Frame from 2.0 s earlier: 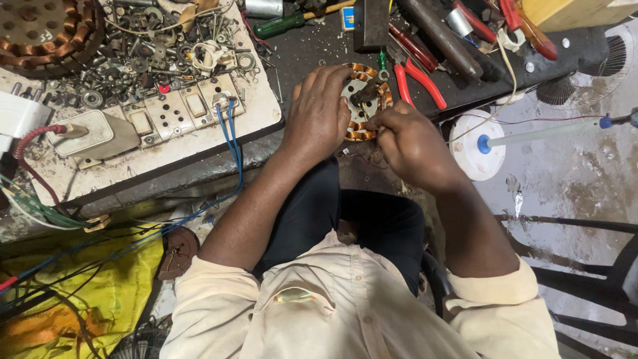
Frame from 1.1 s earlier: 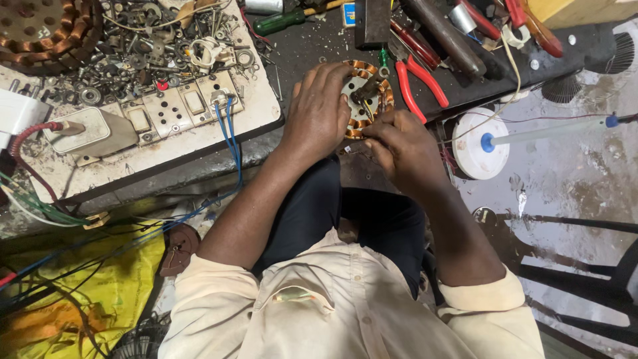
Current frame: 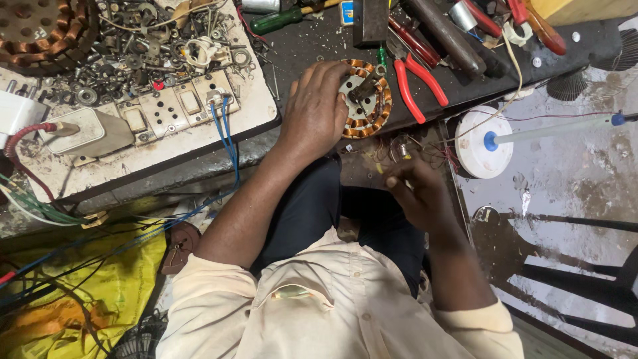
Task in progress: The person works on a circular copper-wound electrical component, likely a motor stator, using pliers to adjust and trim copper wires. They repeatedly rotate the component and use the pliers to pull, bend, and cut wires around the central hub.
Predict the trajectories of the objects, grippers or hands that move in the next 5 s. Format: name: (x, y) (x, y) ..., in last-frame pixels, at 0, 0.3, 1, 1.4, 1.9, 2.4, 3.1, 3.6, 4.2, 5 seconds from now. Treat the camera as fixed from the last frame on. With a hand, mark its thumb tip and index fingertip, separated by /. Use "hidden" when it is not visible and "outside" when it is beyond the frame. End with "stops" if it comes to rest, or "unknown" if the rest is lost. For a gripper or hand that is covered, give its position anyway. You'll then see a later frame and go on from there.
small red-handled wire cutters: (411, 71) (411, 71) (411, 71) (411, 71) (407, 74) (418, 126) (375, 182) (378, 165) (379, 161) (377, 160)
left hand: (338, 98)/(344, 65) (347, 102)/(348, 92) (363, 125)/(369, 111) (365, 123)/(371, 113) (361, 123)/(368, 111) (359, 120)/(365, 110) (362, 120)/(367, 113) stops
right hand: (391, 179)/(393, 179) (426, 182)/(438, 162) (395, 198)/(403, 173) (402, 117)/(437, 82) (405, 99)/(429, 71) (422, 143)/(429, 119) (380, 197)/(355, 194) (381, 178)/(358, 179) (379, 175)/(370, 177) (374, 166)/(362, 162)

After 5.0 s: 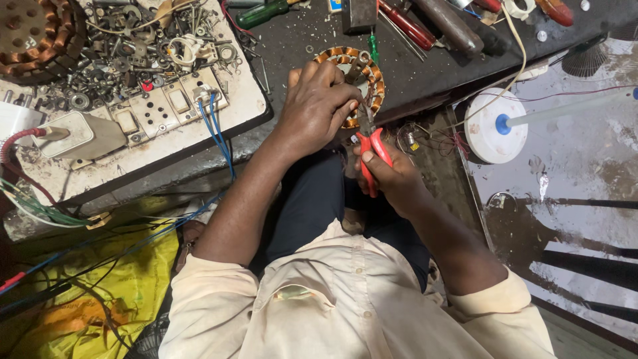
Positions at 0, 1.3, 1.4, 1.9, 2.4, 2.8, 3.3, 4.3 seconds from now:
small red-handled wire cutters: (373, 150) (396, 62) stops
left hand: (356, 108)/(358, 101) (350, 102)/(353, 94) (341, 96)/(347, 83) (324, 94)/(330, 61) stops
right hand: (367, 155)/(356, 152) (356, 111)/(355, 99) (357, 112)/(357, 102) (362, 112)/(350, 95) (363, 106)/(351, 89) (363, 106)/(351, 94) (366, 110)/(354, 94) (370, 114)/(353, 102)

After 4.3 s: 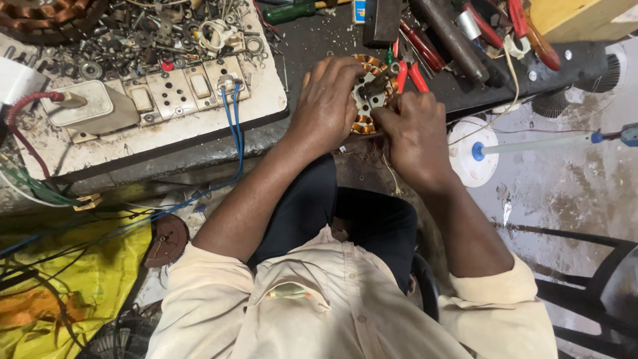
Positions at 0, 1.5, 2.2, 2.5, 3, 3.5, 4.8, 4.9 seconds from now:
small copper-wound stator: (362, 95) (369, 96) (372, 100) (376, 99) stops
large red and black combination pliers: (477, 18) (477, 18) (477, 18) (477, 18) (477, 18) (488, 24) (485, 156) (446, 184)
left hand: (344, 97)/(360, 68) (378, 143)/(368, 109) (379, 119)/(375, 111) (380, 113)/(377, 108) (384, 112)/(383, 104) stops
right hand: (388, 125)/(373, 111) (414, 208)/(430, 190) (386, 223)/(390, 207) (393, 195)/(398, 180) (398, 154)/(413, 135) (512, 47)/(522, 27) (488, 177)/(474, 167) (451, 203)/(442, 183)

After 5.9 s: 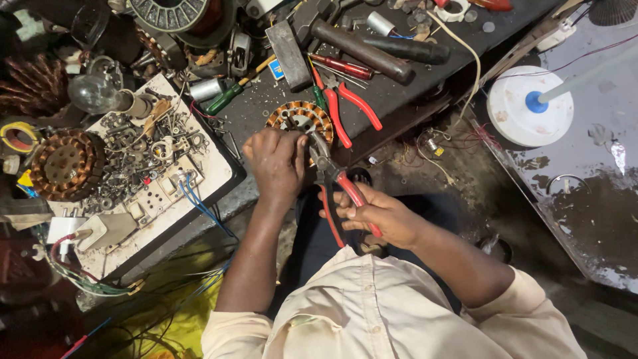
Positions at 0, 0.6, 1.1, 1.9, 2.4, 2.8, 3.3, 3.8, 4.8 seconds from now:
small copper-wound stator: (300, 134) (298, 134) (295, 134) (293, 133) (292, 134) (292, 135) (292, 135) (289, 136) (285, 138)
large red and black combination pliers: (337, 182) (338, 180) (333, 181) (332, 181) (335, 181) (336, 184) (338, 187) (378, 130) (348, 93)
left hand: (305, 138)/(299, 134) (305, 139)/(299, 136) (306, 140)/(299, 135) (302, 140)/(298, 135) (298, 144)/(291, 129) (302, 144)/(290, 130) (304, 147)/(295, 133) (306, 145)/(300, 136) (289, 145)/(285, 139)
right hand: (352, 211)/(332, 189) (351, 210)/(341, 200) (345, 215)/(325, 193) (345, 214)/(325, 188) (348, 208)/(333, 194) (350, 210)/(331, 187) (357, 216)/(336, 201) (375, 162)/(379, 139) (313, 141)/(306, 134)

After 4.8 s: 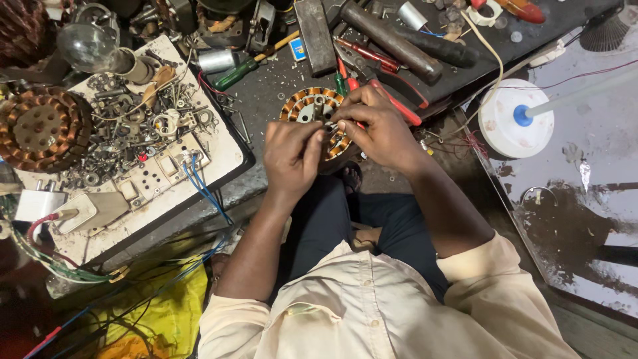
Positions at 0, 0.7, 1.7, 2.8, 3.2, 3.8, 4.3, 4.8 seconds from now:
left hand: (319, 132)/(316, 125) (332, 139)/(326, 131) (333, 142)/(330, 132) (325, 139)/(321, 121) (329, 139)/(323, 118) (325, 134)/(315, 120) (307, 129)/(296, 119) (329, 137)/(320, 130)
right hand: (341, 129)/(335, 121) (347, 128)/(344, 118) (347, 143)/(347, 133) (373, 130)/(371, 124) (355, 149)/(352, 141) (342, 134)/(338, 124) (340, 138)/(337, 129) (338, 140)/(335, 130)

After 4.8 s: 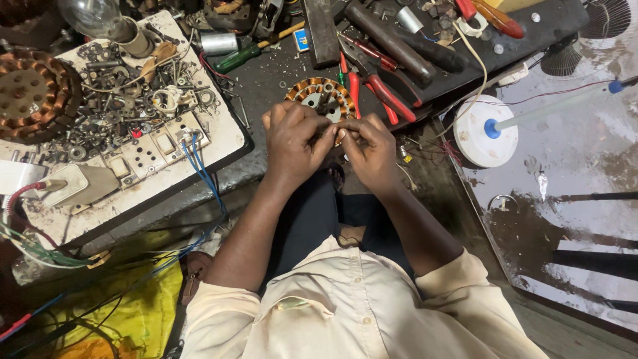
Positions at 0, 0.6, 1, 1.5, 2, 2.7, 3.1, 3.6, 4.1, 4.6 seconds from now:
large red and black combination pliers: (380, 79) (380, 79) (380, 79) (380, 79) (380, 79) (380, 79) (377, 77) (435, 96) (357, 184) (356, 178)
right hand: (342, 134)/(340, 124) (342, 131)/(341, 124) (344, 131)/(341, 123) (344, 131)/(341, 124) (343, 131)/(341, 124) (358, 121)/(358, 112) (370, 99)/(392, 62) (413, 131)/(416, 113) (370, 209)/(350, 195) (366, 196)/(348, 188)

